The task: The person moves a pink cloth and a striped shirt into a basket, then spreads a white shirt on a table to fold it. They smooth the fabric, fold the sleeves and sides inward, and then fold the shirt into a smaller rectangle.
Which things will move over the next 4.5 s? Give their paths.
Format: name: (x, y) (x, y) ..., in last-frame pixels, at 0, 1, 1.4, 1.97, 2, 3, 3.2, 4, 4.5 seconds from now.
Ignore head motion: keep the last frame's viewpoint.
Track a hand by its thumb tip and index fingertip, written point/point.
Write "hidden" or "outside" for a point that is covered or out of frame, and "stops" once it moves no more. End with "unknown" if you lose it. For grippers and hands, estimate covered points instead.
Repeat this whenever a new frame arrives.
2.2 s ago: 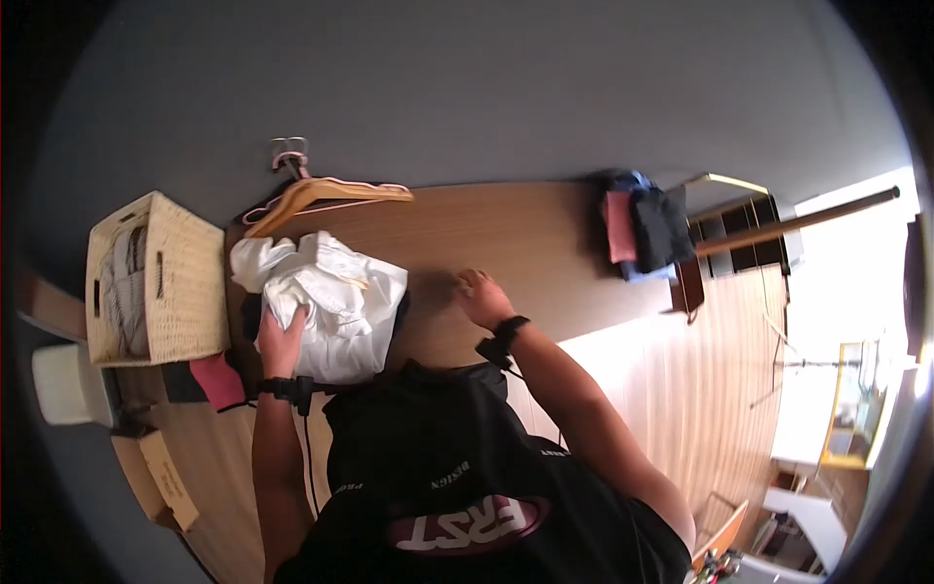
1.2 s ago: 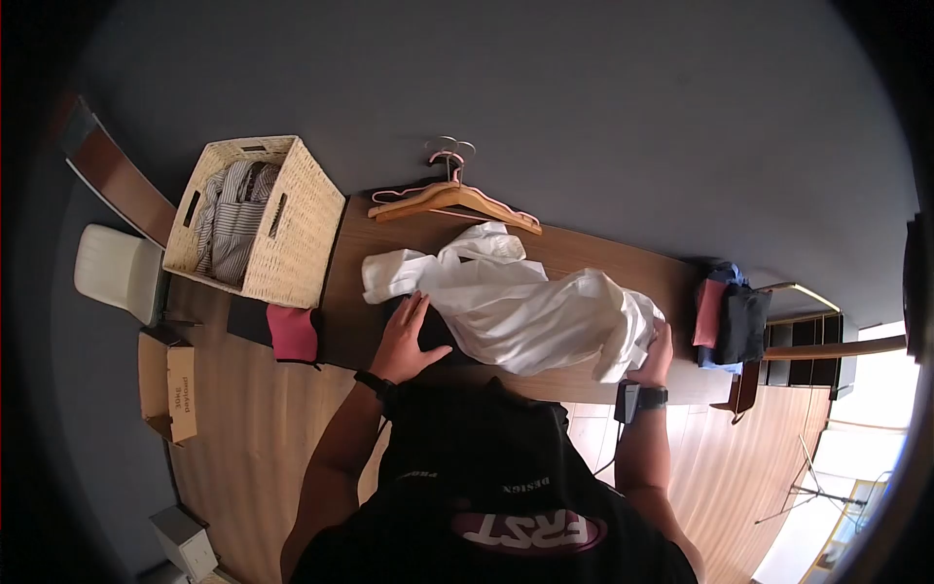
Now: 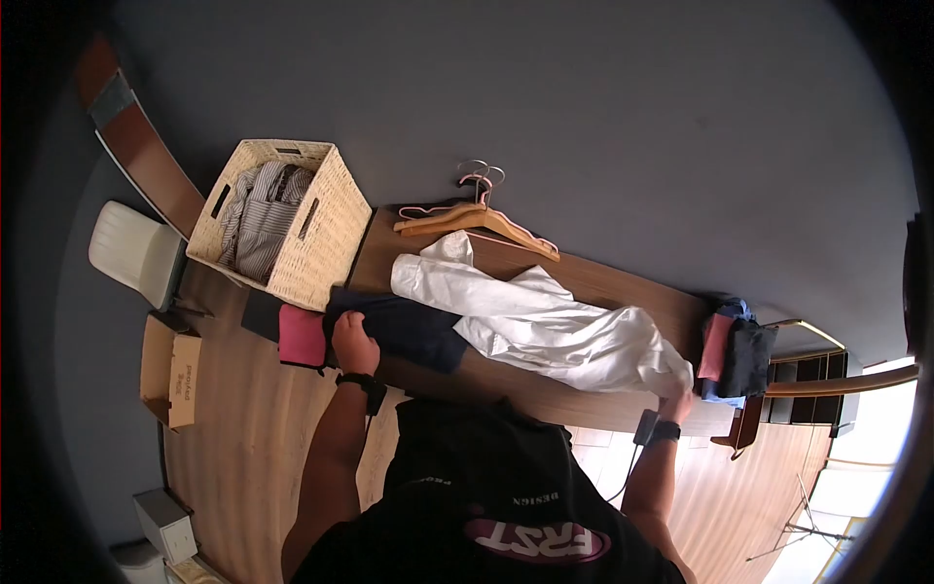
white button-up shirt: (543, 324) (538, 318) (539, 318) (541, 318) (540, 318) (543, 323) (538, 321) (555, 333) (611, 336)
dark navy garment: (406, 330) (397, 346) (358, 299) stops
pink cloth with black trim: (302, 336) (302, 336) (302, 336) (302, 330) (301, 330) (275, 188) stops
left hand: (366, 335)/(362, 316) (424, 346)/(414, 322) (302, 345)/(292, 353) (293, 345)/(297, 344) (291, 344)/(295, 342) (227, 245)/(218, 240) (326, 309)/(323, 302) (422, 302)/(413, 286) (604, 380)/(611, 348)
right hand: (680, 381)/(680, 374) (622, 395)/(646, 376) (622, 395)/(647, 377) (622, 396)/(647, 376) (621, 395)/(647, 376) (617, 398)/(645, 380) (616, 397)/(642, 380) (639, 391)/(642, 389) (657, 392)/(646, 384)

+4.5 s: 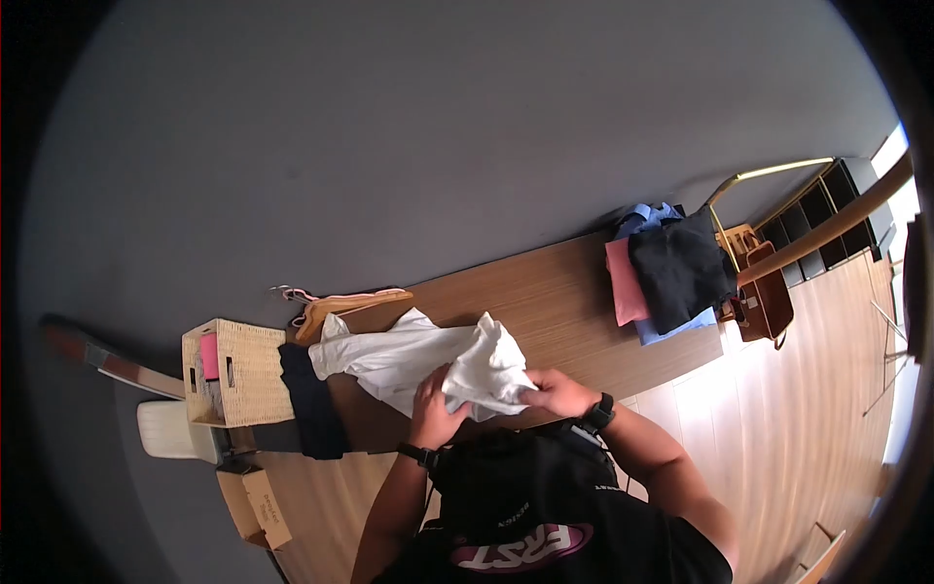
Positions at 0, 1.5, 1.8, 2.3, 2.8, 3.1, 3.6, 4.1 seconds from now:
white button-up shirt: (438, 362) (487, 363) (498, 370) (479, 354) (492, 363) stops
left hand: (467, 400)/(454, 369) (424, 397)/(436, 408) (443, 374)/(464, 392) (313, 366)/(325, 353) (419, 435)/(416, 432) (434, 436)/(436, 440) (415, 433)/(416, 437) (406, 400)/(385, 394)
right hand: (519, 395)/(507, 390) (594, 389)/(591, 386) (609, 404)/(609, 395) (624, 323)/(615, 316) (604, 367)/(593, 366) (595, 363)/(590, 363) (606, 376)/(596, 379) (580, 342)/(577, 315)

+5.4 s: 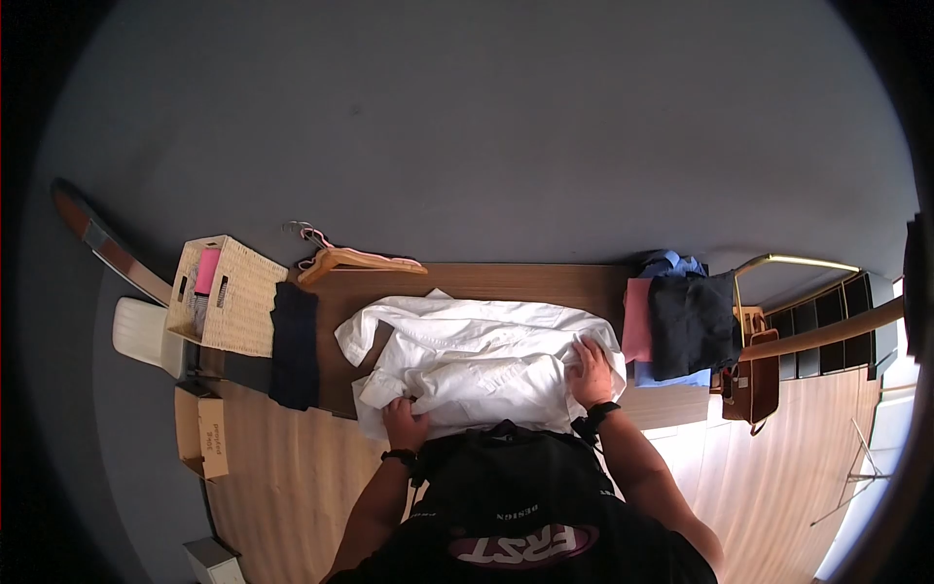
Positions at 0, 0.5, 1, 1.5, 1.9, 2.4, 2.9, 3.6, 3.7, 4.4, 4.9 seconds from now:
white button-up shirt: (486, 362) (485, 364) (483, 367) (461, 366) (455, 364) (429, 367) (437, 365) (441, 357) (444, 358) (453, 365) (456, 366)
left hand: (424, 413)/(412, 405) (424, 411)/(412, 404) (427, 408)/(413, 401) (409, 369)/(381, 346) (373, 365)/(366, 365) (372, 380)/(354, 360) (408, 401)/(402, 393) (452, 418)/(449, 402) (454, 422)/(453, 407) (435, 406)/(421, 377) (424, 405)/(416, 376)
right hand: (575, 369)/(577, 345) (575, 370)/(576, 345) (576, 370)/(578, 346) (576, 369)/(574, 346) (575, 366)/(579, 349) (564, 356)/(563, 331) (587, 354)/(588, 346) (546, 388)/(539, 368) (552, 389)/(548, 376) (550, 396)/(553, 391) (554, 392)/(553, 369)

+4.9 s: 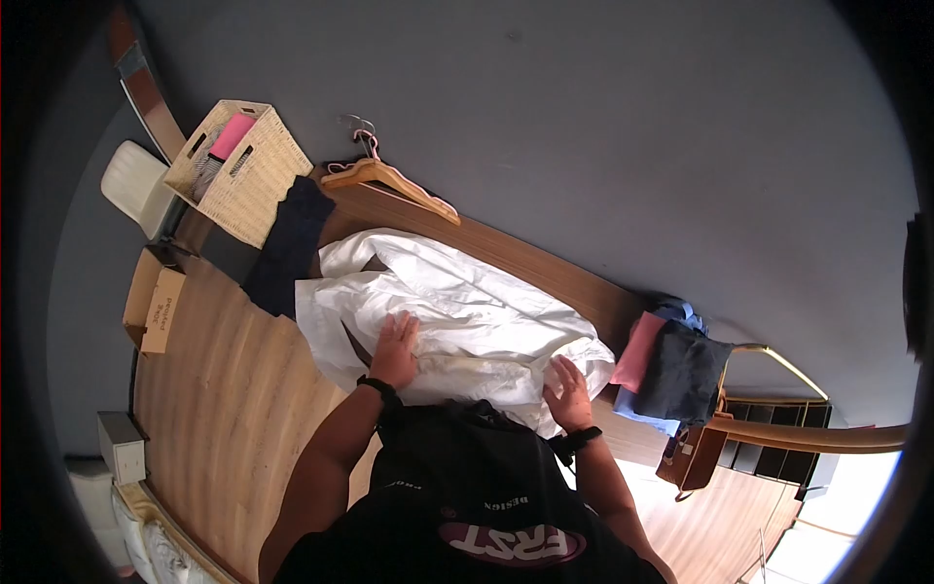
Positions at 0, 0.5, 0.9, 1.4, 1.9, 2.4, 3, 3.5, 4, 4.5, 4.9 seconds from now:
white button-up shirt: (460, 327) (457, 326) (458, 326) (462, 332) (470, 329) (459, 317) (459, 315) (455, 311) (456, 317) (444, 320) (434, 318)
left hand: (411, 354)/(415, 322) (379, 337)/(369, 318) (375, 351)/(371, 343) (381, 363)/(370, 364) (390, 315)/(384, 302) (309, 263)/(297, 244) (420, 345)/(418, 313) (389, 333)/(387, 313) (379, 353)/(366, 325) (367, 344)/(361, 323) (341, 335)/(337, 319)
right hand: (544, 388)/(552, 366) (563, 377)/(567, 357) (557, 380)/(561, 367) (554, 401)/(553, 398) (552, 404)/(551, 393) (574, 386)/(574, 376) (546, 376)/(558, 356) (552, 374)/(559, 354) (535, 401)/(535, 396) (516, 417)/(518, 413) (446, 425)/(452, 415)

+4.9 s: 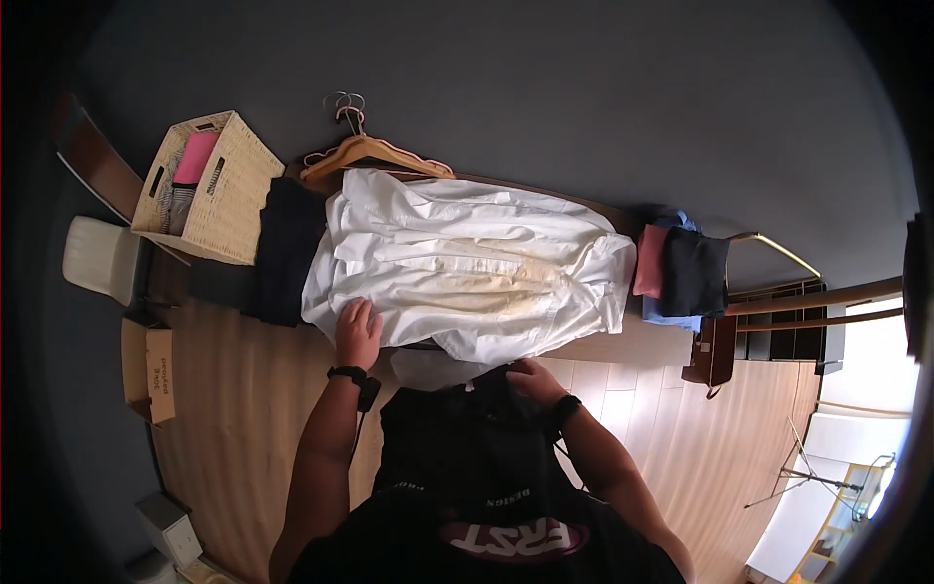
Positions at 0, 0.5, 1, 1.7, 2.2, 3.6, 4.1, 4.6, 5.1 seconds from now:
left hand: (378, 319)/(369, 304) (373, 318)/(366, 304) (341, 316)/(323, 301) (331, 316)/(324, 319) (354, 347)/(346, 341) (375, 342)/(362, 315) (353, 308)/(341, 294) (347, 256)/(348, 264) (346, 271)/(332, 262)
right hand: (509, 373)/(507, 364) (519, 370)/(511, 371) (574, 398)/(572, 401) (555, 376)/(566, 346) (557, 377)/(568, 350) (577, 364)/(586, 335) stops

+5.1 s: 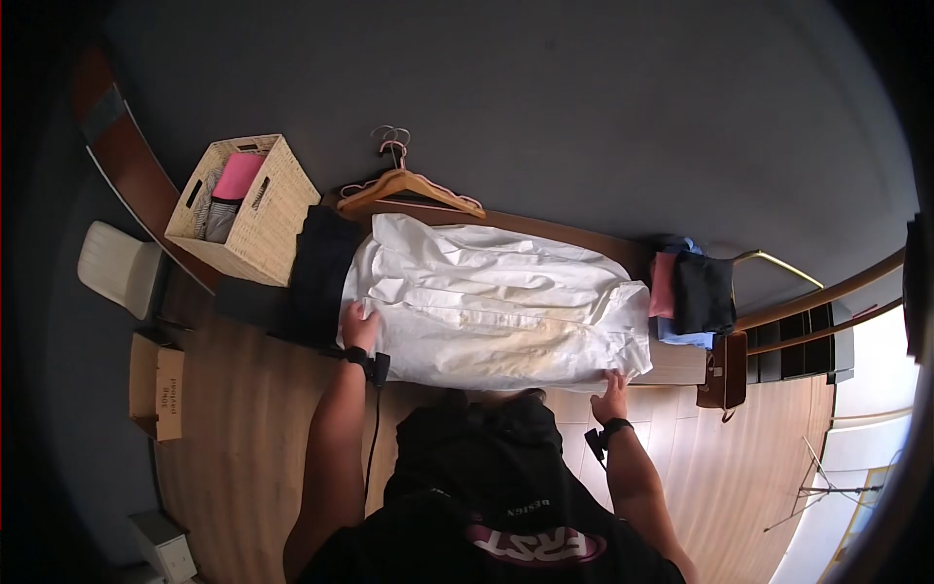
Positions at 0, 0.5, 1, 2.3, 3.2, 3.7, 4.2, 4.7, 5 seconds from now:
white button-up shirt: (493, 308) (494, 308) (495, 310) (495, 310) (498, 310) (511, 305) (523, 296) stops
left hand: (376, 311)/(361, 302) (377, 295)/(368, 295) (358, 306)/(356, 300) (377, 307)/(372, 303) (371, 303)/(362, 300) (361, 257)/(357, 259) (402, 295)/(398, 283) (439, 331)/(431, 306) (439, 330)/(431, 305)
right hand: (595, 398)/(606, 373) (596, 398)/(607, 373) (595, 398)/(607, 372) (596, 399)/(608, 373) (602, 400)/(612, 374) (605, 398)/(614, 373) (624, 350)/(626, 336) (616, 340)/(619, 320) (621, 341)/(620, 319)

